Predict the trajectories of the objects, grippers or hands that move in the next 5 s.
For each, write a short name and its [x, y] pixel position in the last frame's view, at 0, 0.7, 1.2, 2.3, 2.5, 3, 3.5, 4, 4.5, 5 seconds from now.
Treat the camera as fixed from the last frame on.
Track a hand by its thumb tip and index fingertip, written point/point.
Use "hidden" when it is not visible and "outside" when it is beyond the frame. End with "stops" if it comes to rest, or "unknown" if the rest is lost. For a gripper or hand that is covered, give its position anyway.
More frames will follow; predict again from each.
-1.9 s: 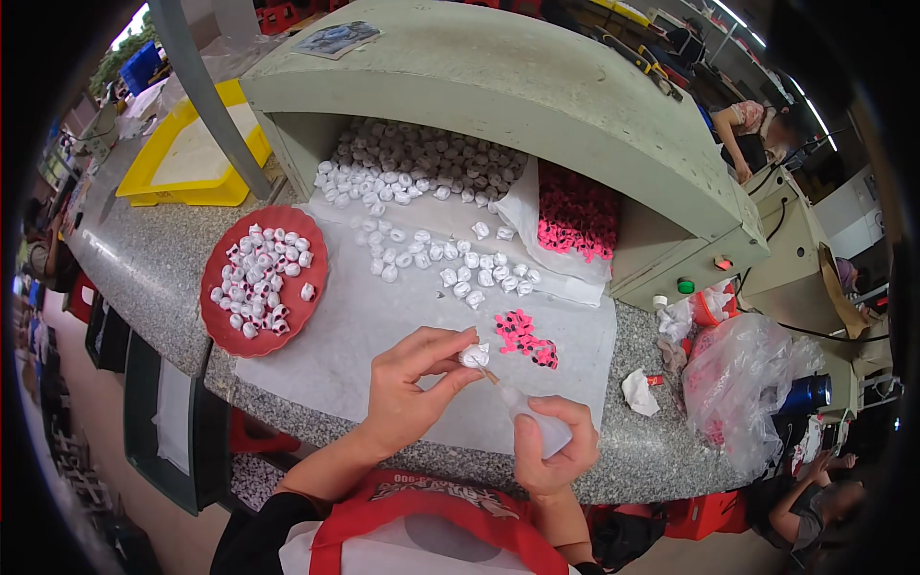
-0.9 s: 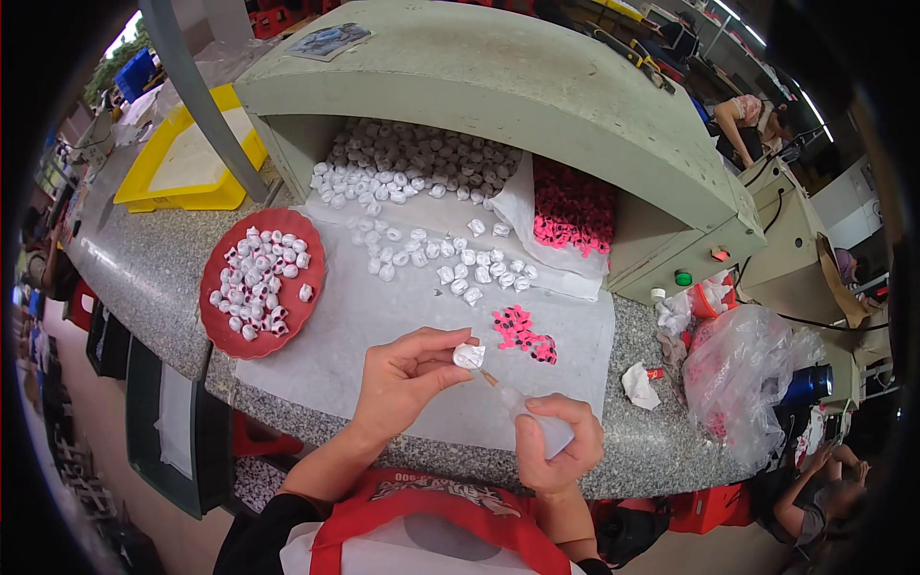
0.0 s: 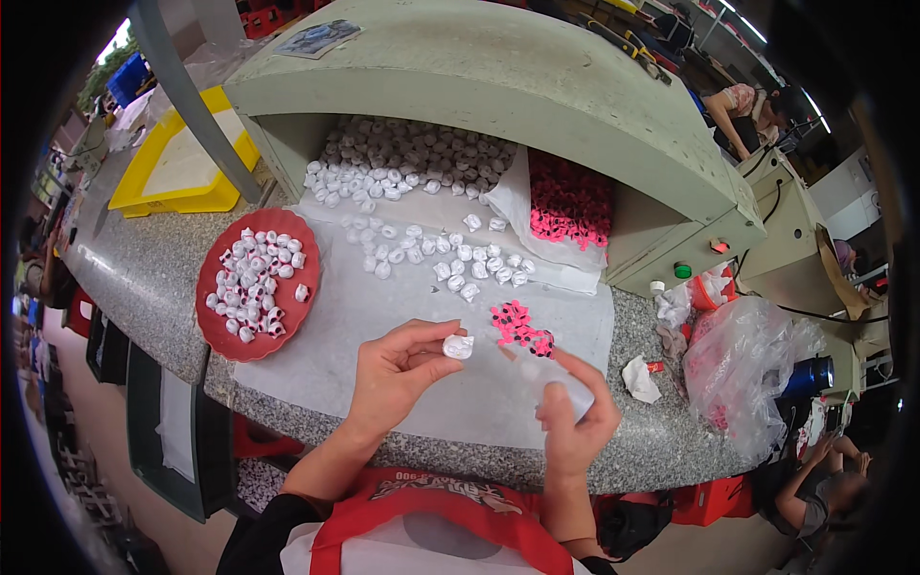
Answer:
translucent glue squeeze bottle: [556, 387] [517, 347] [523, 406] [548, 408] [547, 400] [539, 400] [538, 396] [494, 378] [521, 375] [495, 376]
small white plastic toy shell: [457, 346] [456, 341] [452, 368] [498, 385] [497, 381] [491, 381] [489, 386] [450, 372] [481, 364] [452, 366]
small pink and black plastic insert: hidden hidden [463, 390] [507, 382] [506, 378] [488, 371] hidden hidden hidden hidden
left hand: [453, 365]/[456, 324] [455, 358]/[452, 320] [452, 386]/[451, 351] [489, 397]/[502, 376] [489, 390]/[503, 370] [480, 393]/[484, 355] [478, 398]/[484, 373] [452, 377]/[453, 361] [481, 369]/[480, 359] [449, 372]/[452, 357]
right hand: [548, 386]/[554, 376] [506, 340]/[518, 336] [482, 390]/[485, 384] [503, 397]/[510, 380] [505, 389]/[511, 377] [487, 395]/[501, 372] [491, 394]/[498, 377] [464, 376]/[464, 368] [489, 367]/[486, 362] [462, 366]/[462, 365]

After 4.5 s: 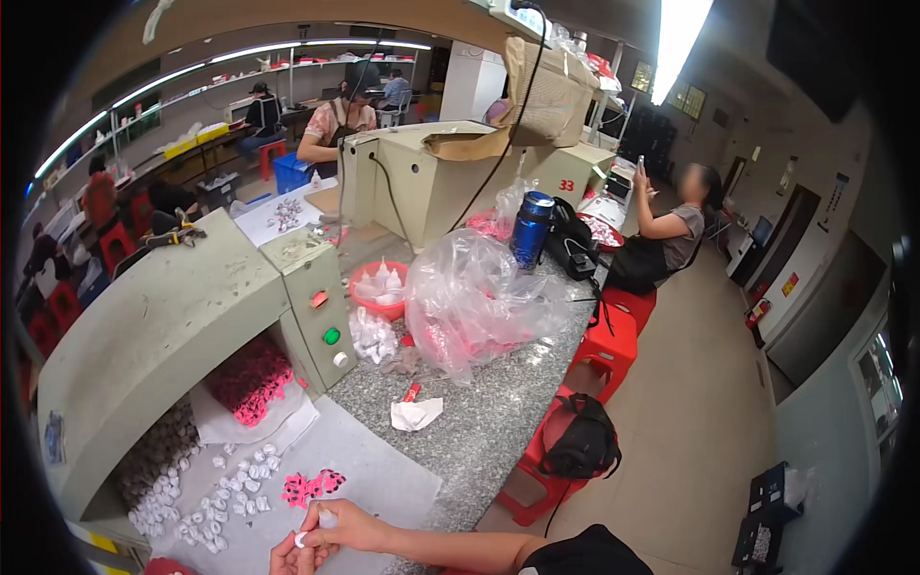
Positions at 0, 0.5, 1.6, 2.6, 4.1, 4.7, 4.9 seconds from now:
translucent glue squeeze bottle: [328, 519] [327, 532] [341, 539] [332, 564] [334, 557] [344, 507] [348, 483]
left hand: [302, 544]/[301, 537] [307, 559]/[299, 550] [292, 550]/[262, 534] [289, 553]/[262, 545] [287, 563]/[261, 550] [285, 560]/[260, 547] [298, 555]/[272, 540]
right hand: [304, 538]/[304, 535] [307, 549]/[308, 547] [337, 542]/[328, 524] [326, 563]/[312, 552] [325, 555]/[314, 549] [338, 516]/[332, 503] [336, 489]/[331, 482]

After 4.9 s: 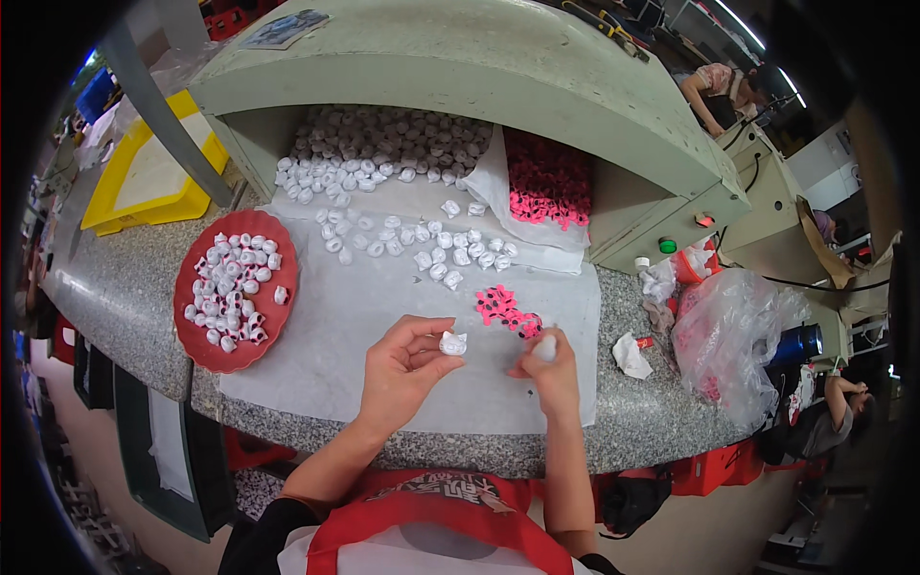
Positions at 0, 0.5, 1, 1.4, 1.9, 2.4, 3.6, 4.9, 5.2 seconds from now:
translucent glue squeeze bottle: [545, 349] [511, 333] [526, 366] [523, 379] [525, 366] [522, 363] [547, 373] [553, 369] [536, 422]
small white plastic toy shell: [453, 344] [450, 344] [465, 348] [467, 361] [472, 352] [474, 363] hidden hidden hidden
left hand: [452, 361]/[447, 325] [454, 360]/[448, 328] [462, 366]/[462, 337] [462, 376]/[468, 346] [466, 363]/[470, 335] [463, 378]/[465, 355] outside [449, 356]/[458, 325] [461, 365]/[457, 333]
right hand: [532, 342]/[531, 331] [515, 333]/[518, 322] [481, 362]/[486, 357] [474, 373]/[485, 359] [480, 366]/[489, 348] [476, 368]/[479, 354] [510, 358]/[517, 347] [534, 381]/[548, 352] [513, 412]/[537, 391]

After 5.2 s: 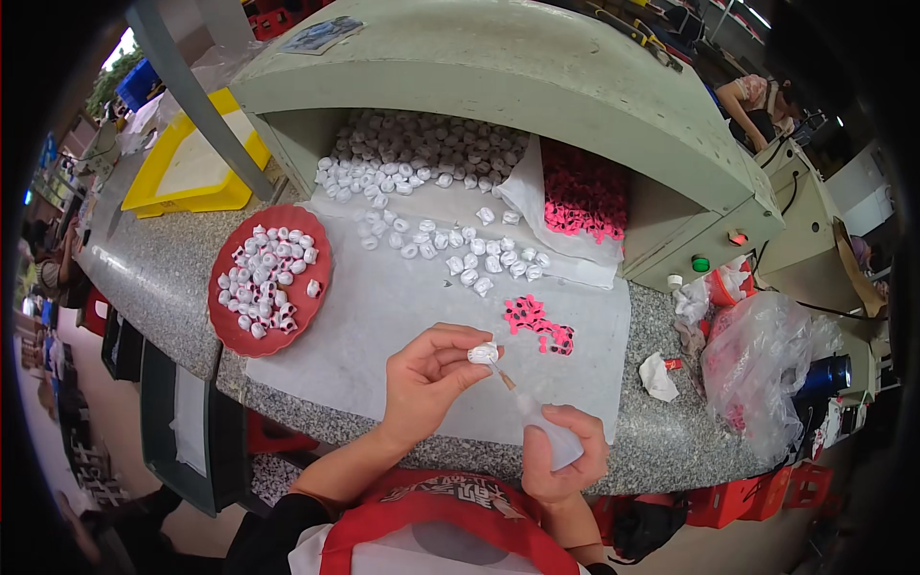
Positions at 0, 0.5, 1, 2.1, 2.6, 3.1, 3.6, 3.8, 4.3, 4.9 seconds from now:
translucent glue squeeze bottle: [549, 434] [540, 427] [537, 431] [541, 435] [553, 348] [558, 344] [537, 383] [535, 389] [536, 391] [495, 378]
small white plastic toy shell: [483, 354] [481, 351] [474, 347] [470, 352] [454, 343] [462, 342] [483, 357] [484, 363] [485, 365] [434, 345]
small pink and black plastic insert: hidden hidden hidden hidden hidden [519, 331] [481, 368] [482, 372] [461, 363] [439, 353]
left hand: [481, 371]/[480, 338] [479, 369]/[474, 336] [471, 364]/[469, 335] [466, 374]/[462, 337] [458, 365]/[456, 332] [461, 362]/[460, 327] [474, 376]/[481, 350] [476, 376]/[483, 352] [478, 374]/[486, 352] [415, 346]/[420, 321]
right hand: [528, 423]/[553, 403] [519, 419]/[536, 402] [518, 418]/[534, 403] [521, 421]/[537, 410] [543, 353]/[547, 339] [524, 343]/[529, 338] [498, 371]/[504, 363] [494, 374]/[504, 362] [495, 372]/[506, 362] [467, 362]/[470, 358]

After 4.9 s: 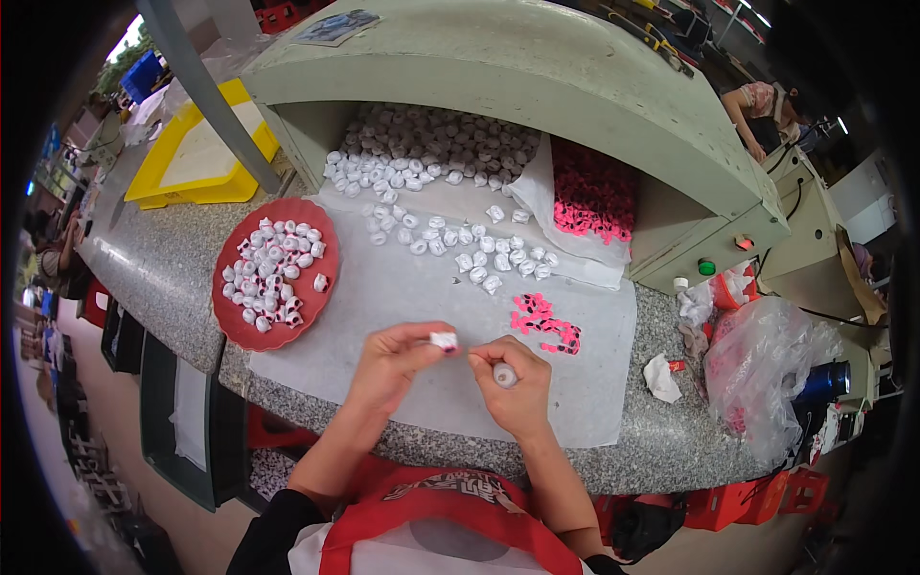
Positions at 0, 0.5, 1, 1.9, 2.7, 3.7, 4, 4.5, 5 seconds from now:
translucent glue squeeze bottle: [505, 375] [516, 386] [567, 411] [545, 422] [553, 428] [534, 327] [531, 324] [553, 371] [550, 387]
small white plastic toy shell: hidden hidden [490, 336] [480, 343] [476, 349] [451, 332] [457, 329] [490, 351] [498, 364]
left hand: [425, 341]/[430, 317] [380, 245]/[377, 223] [483, 353]/[485, 318] [476, 360]/[479, 326] [470, 367]/[473, 330] [447, 349]/[446, 316] [454, 348]/[453, 313] [484, 367]/[490, 336] [489, 376]/[499, 348]
right hand: [477, 358]/[480, 355] [485, 374]/[495, 358] [552, 407]/[570, 382] [530, 411]/[541, 396] [537, 415]/[550, 403] [525, 331]/[534, 319] [531, 327]/[533, 314] [509, 369]/[517, 361] [505, 378]/[514, 361]

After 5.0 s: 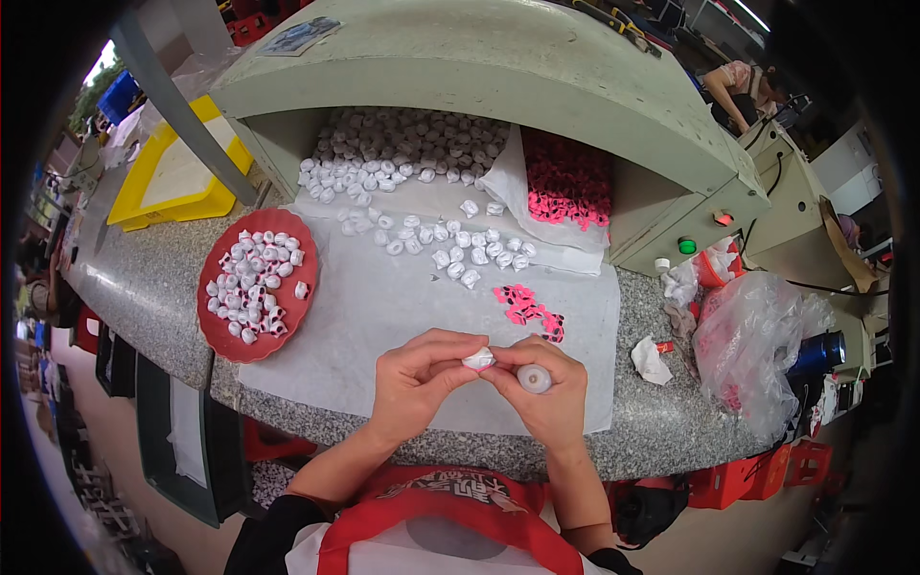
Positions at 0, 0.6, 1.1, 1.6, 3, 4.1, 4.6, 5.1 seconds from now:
translucent glue squeeze bottle: [533, 378] [524, 377] [531, 397] [612, 386] [510, 368] [553, 412] [545, 412] [546, 417]
small white plastic toy shell: [479, 358] [473, 353] [492, 369] [525, 370] [402, 315] [288, 297] stops
small white plastic toy shell: [470, 279] [470, 279] [470, 279] [470, 279] [470, 279] [480, 338] stops
small pink and black plastic insert: [479, 356] [477, 358] [482, 360] [514, 364] [407, 309] hidden hidden hidden
crumpled white tissue: [650, 361] [650, 361] [650, 361] [582, 360] [627, 336] stops
left hand: [470, 371]/[478, 342] [463, 360]/[467, 333] [476, 380]/[480, 352] [491, 363]/[507, 347] [387, 324]/[385, 310] [478, 357]/[478, 318] [470, 359]/[475, 326] [470, 355]/[480, 323]
right hand: [487, 372]/[495, 355] [483, 371]/[496, 348] [494, 387]/[504, 363] [579, 372]/[587, 362] [473, 362]/[483, 355] [543, 410]/[559, 387] [526, 404]/[544, 387] [530, 406]/[541, 394]

